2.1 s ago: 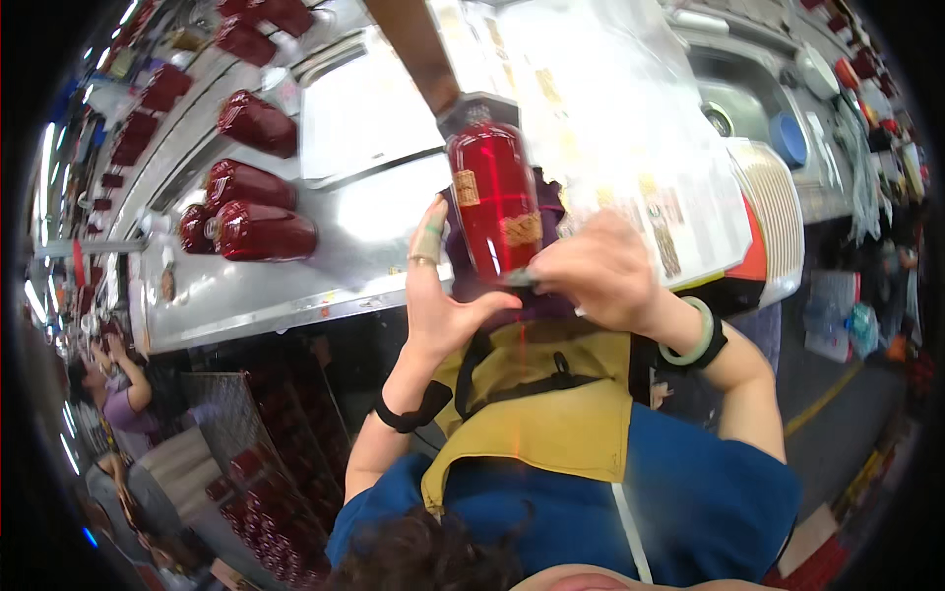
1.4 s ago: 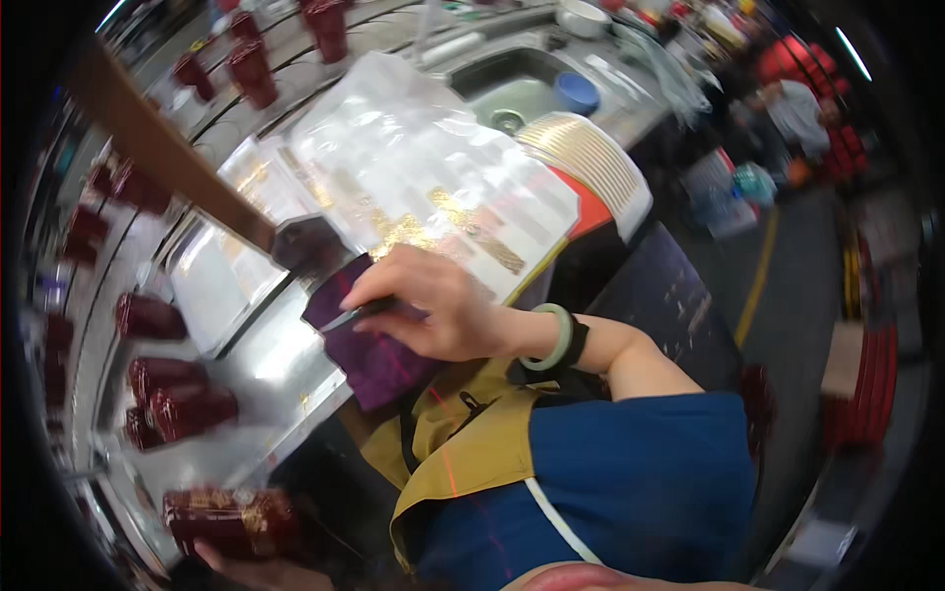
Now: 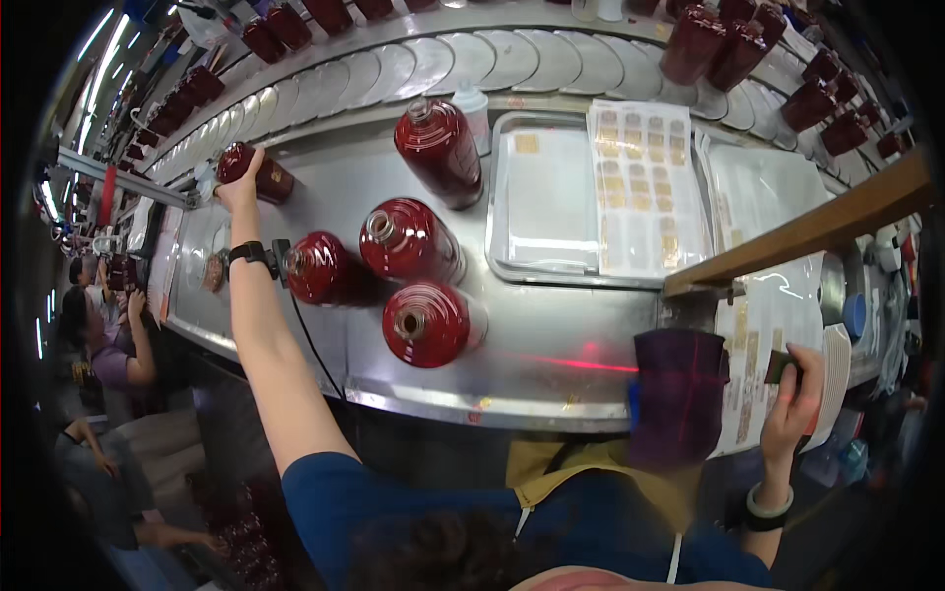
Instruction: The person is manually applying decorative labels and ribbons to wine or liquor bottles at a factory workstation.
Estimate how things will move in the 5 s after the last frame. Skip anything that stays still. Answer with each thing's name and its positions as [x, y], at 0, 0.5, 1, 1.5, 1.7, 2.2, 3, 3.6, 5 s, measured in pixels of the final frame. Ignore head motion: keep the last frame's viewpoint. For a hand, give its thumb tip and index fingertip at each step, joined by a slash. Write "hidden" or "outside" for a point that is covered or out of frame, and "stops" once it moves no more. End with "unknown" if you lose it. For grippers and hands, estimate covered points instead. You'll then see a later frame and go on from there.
glossy red bottle: [433, 322] [433, 322] [635, 407] [724, 393] [721, 387] [710, 372] stops
small dark green squeegee: [780, 368] [752, 399] [723, 447] [726, 432] [724, 424] [704, 413] [709, 416] [708, 411] hidden
left hand: [258, 154]/[226, 171] [447, 328]/[362, 292] [627, 416]/[619, 341] [695, 347]/[698, 341] [696, 340]/[691, 340] [604, 270]/[564, 224] [614, 213]/[603, 185] [620, 276]/[623, 263] [696, 350]/[668, 289]
right hand: [792, 369]/[790, 350] [707, 404]/[738, 356] [675, 466]/[715, 415] [678, 444]/[749, 366] [676, 438]/[744, 357] [674, 422]/[729, 354] [680, 424]/[731, 358] [677, 423]/[726, 353] [806, 273]/[809, 274]

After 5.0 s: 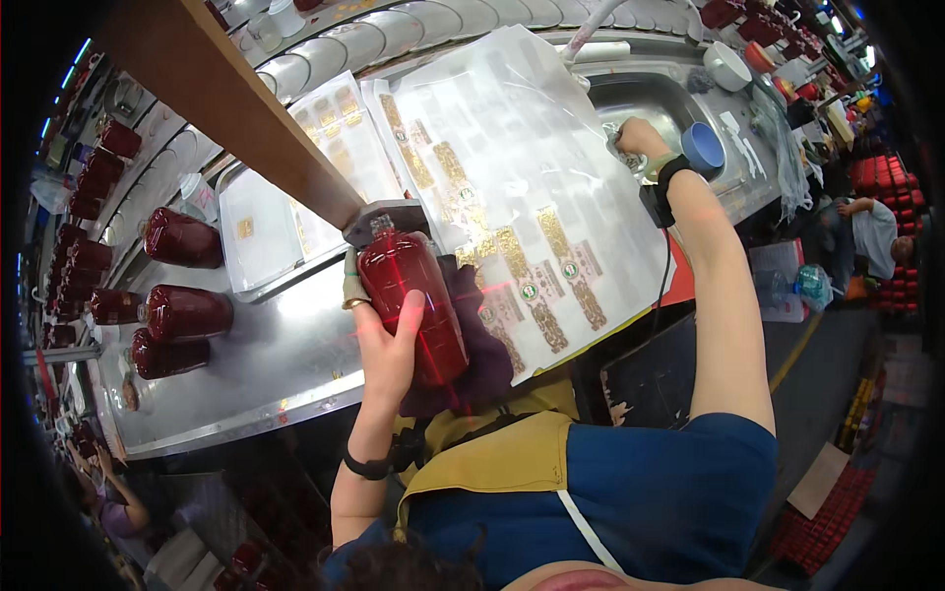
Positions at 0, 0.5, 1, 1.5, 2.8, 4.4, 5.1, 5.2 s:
small dark green squeegee: hidden [616, 117] [581, 153] [577, 155] hidden [522, 207] [511, 256] [495, 281]
gold Chinese character decal: hidden [603, 139] [557, 169] [556, 170] hidden [488, 211] [456, 278] [441, 311]
left hand: [407, 291]/[358, 251] [395, 281]/[365, 247] [401, 278]/[360, 241] [400, 282]/[358, 245] [395, 288]/[366, 262] [409, 283]/[365, 248] [338, 289]/[355, 249] [318, 296]/[350, 255]
right hand: [614, 138]/[620, 137] [594, 120]/[593, 112] [549, 152]/[546, 141] [548, 153]/[543, 143] [602, 138]/[601, 137] [498, 205]/[492, 196] [469, 262]/[452, 248] [449, 291]/[435, 284]

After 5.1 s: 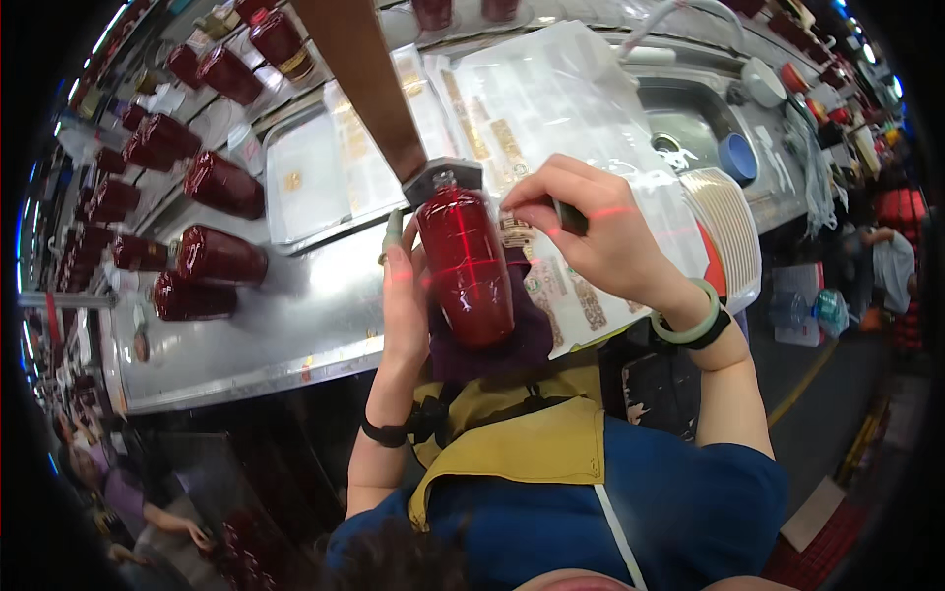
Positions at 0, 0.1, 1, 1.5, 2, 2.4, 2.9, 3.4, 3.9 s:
small dark green squeegee: [570, 217] [554, 239] [504, 202] [504, 202] [506, 200] [508, 202] [507, 202] [507, 203] [433, 208]
gold Chinese character decal: [515, 233] [496, 264] [462, 253] stops
left hand: [388, 241]/[404, 210] [367, 245]/[399, 215] [475, 271]/[427, 222] [474, 270]/[433, 223] [468, 265]/[427, 221] [465, 260]/[423, 220] unknown
right hand: [529, 221]/[515, 204] [508, 245]/[495, 236] [454, 217]/[459, 198] [452, 218]/[462, 202] [454, 210]/[462, 200] [455, 213]/[463, 202] [454, 219]/[462, 202] [455, 216]/[463, 201] [462, 213]/[438, 204]

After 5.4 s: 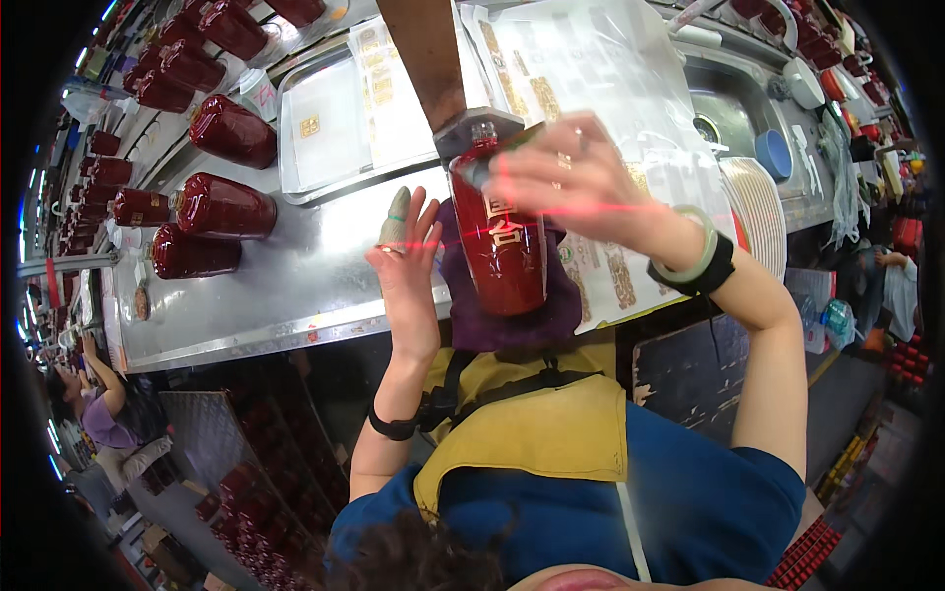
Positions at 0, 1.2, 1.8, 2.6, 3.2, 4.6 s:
small dark green squeegee: [481, 168] [529, 158] [548, 127] [483, 156] [513, 306] hidden
left hand: [356, 253]/[403, 191] [464, 281]/[435, 168] [556, 259]/[498, 166] [387, 221]/[442, 196] [455, 210]/[460, 177] [484, 231]/[450, 188]
right hand: [515, 201]/[509, 193] [531, 142]/[530, 122] [544, 120]/[542, 105] [507, 165]/[492, 152] [537, 292]/[525, 287] [718, 121]/[711, 119]

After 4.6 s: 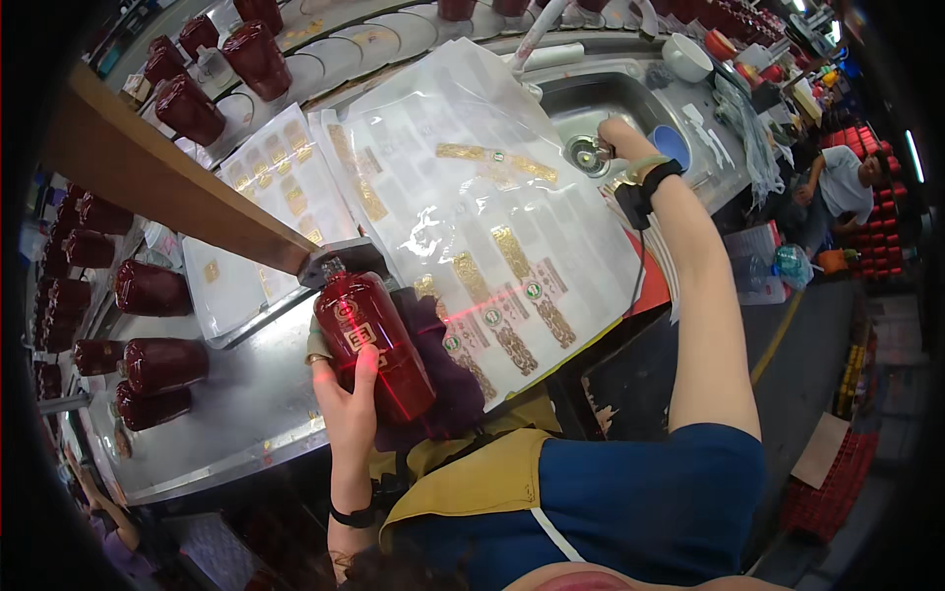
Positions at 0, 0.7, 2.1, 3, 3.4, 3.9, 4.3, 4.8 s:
small dark green squeegee: hidden [572, 158] [473, 362] [456, 332] stops
gold band decal with green seal: [498, 158] [523, 140] [419, 378] [410, 350] stops
left hand: [366, 351]/[331, 317] [364, 346]/[330, 315] [377, 425]/[359, 385] [362, 387]/[346, 364] stops
right hand: [590, 133]/[583, 133] [543, 157]/[554, 154] [435, 391]/[450, 376] [424, 352]/[429, 347] [422, 352]/[427, 348] unknown

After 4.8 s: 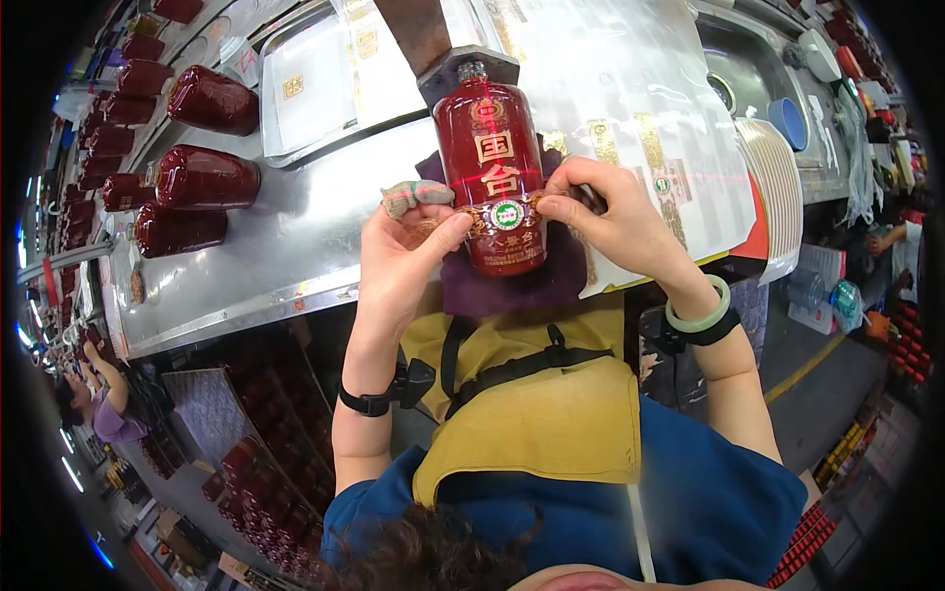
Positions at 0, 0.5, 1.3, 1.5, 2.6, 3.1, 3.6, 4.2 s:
gold Chinese character decal: [493, 146] [493, 146] [493, 146] [493, 146] [460, 151] stops
gold band decal with green seal: [506, 216] [507, 216] [514, 216] [508, 216] [472, 220] stops

